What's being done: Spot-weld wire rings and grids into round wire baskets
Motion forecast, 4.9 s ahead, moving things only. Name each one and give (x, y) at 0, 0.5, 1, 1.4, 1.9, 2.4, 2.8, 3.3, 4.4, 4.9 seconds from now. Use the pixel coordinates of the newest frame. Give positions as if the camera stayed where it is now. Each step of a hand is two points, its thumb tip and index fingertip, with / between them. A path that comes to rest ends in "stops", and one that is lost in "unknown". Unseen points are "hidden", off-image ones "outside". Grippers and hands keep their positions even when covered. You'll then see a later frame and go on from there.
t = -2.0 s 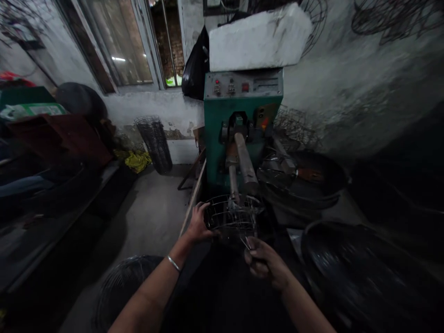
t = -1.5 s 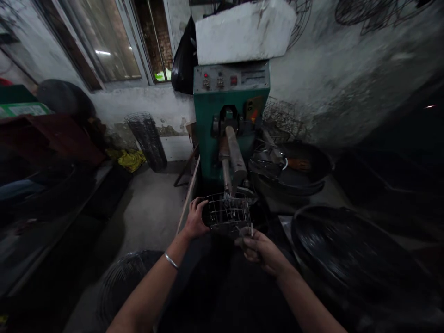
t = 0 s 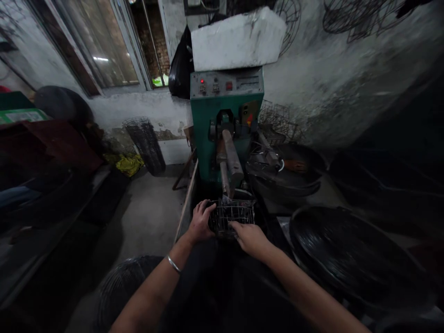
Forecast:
round wire basket: (232, 217) (234, 218) (234, 213) (235, 210) (233, 209) (232, 209) (232, 206) (231, 202) (227, 203) (226, 213)
short wire pieces: hidden hidden hidden hidden hidden (250, 219) (258, 228) (251, 233) (257, 233) (238, 224)
left hand: (221, 234)/(215, 205) (224, 235)/(217, 207) (225, 230)/(218, 205) (227, 228)/(218, 204) (228, 226)/(219, 202) (226, 218)/(218, 196) (223, 214)/(214, 194) (221, 208)/(212, 190) (217, 220)/(199, 195) (216, 231)/(209, 204)
right hand: (238, 235)/(229, 225) (239, 234)/(231, 228) (237, 225)/(231, 220) (239, 223)/(231, 218) (236, 221)/(231, 218) (251, 221)/(246, 219) (254, 229)/(250, 230) (250, 235)/(255, 235) (263, 235)/(255, 234) (231, 226)/(227, 222)

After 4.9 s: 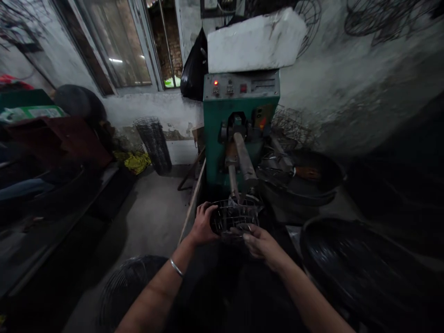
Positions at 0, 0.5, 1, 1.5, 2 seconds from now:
round wire basket: (234, 218) (234, 220) (241, 224) (246, 219) (244, 217)
left hand: (223, 236)/(217, 207) (222, 235)/(218, 210) (229, 239)/(225, 211) (233, 234)/(228, 207) (233, 231)/(227, 206)

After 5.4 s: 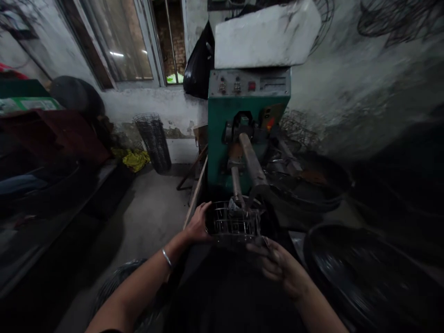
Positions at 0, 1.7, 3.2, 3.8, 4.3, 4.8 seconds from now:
round wire basket: (234, 223) (245, 227) (243, 215) hidden hidden (241, 231)
short wire pieces: (266, 246) hidden hidden (260, 272) (266, 260) hidden
left hand: (215, 237)/(210, 204) (231, 244)/(223, 218) (226, 222)/(220, 202) unknown
right hand: (270, 251)/(257, 245) (253, 238)/(246, 235) (261, 265)/(255, 262) (264, 282)/(268, 276) (275, 259)/(259, 256) (243, 255)/(238, 245)

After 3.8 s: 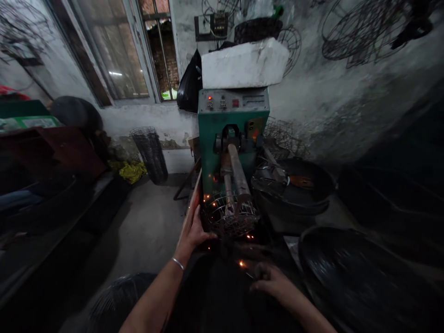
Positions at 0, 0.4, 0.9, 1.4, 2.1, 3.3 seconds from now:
round wire basket: hidden hidden (233, 236) (234, 235) (238, 228) (235, 216)
short wire pieces: (251, 275) (254, 261) hidden hidden hidden hidden
right hand: (255, 284)/(258, 278) (260, 258)/(248, 258) (234, 259)/(230, 249) (240, 251)/(231, 243) (243, 241)/(236, 233) (255, 257)/(246, 248)

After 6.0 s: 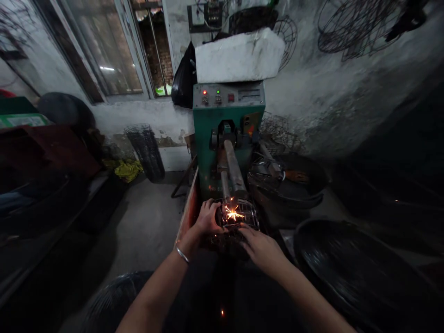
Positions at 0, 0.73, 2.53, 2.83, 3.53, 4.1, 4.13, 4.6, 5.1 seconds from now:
round wire basket: (237, 217) (236, 215) (237, 232) (235, 232) (236, 227) (237, 220) (236, 220) (233, 214) (230, 212)
short wire pieces: hidden hidden hidden hidden hidden hidden hidden (250, 230) (246, 273)
left hand: (226, 230)/(220, 204) (224, 220)/(219, 196) (225, 249)/(220, 216) (223, 250)/(219, 219) (227, 245)/(218, 215) (229, 238)/(219, 210) (228, 236)/(219, 209) (224, 221)/(216, 198) (217, 230)/(205, 196)
right hand: (245, 242)/(237, 232) (253, 256)/(243, 251) unknown

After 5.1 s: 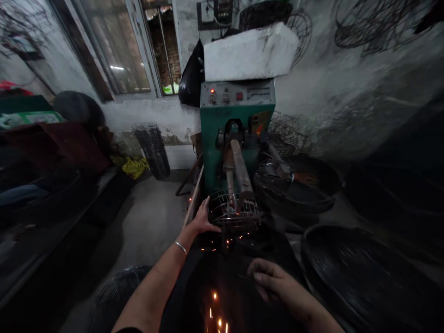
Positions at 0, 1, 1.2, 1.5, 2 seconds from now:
round wire basket: (234, 213) (239, 227) (240, 228) (242, 226) (244, 223)
left hand: (221, 230)/(210, 195) (228, 246)/(224, 217) (229, 245)/(224, 216) (235, 243)/(227, 214) (236, 241)/(229, 213)
right hand: (253, 274)/(251, 277) (239, 244)/(233, 240) (238, 244)/(233, 239) (241, 240)/(235, 234) (242, 238)/(237, 233)

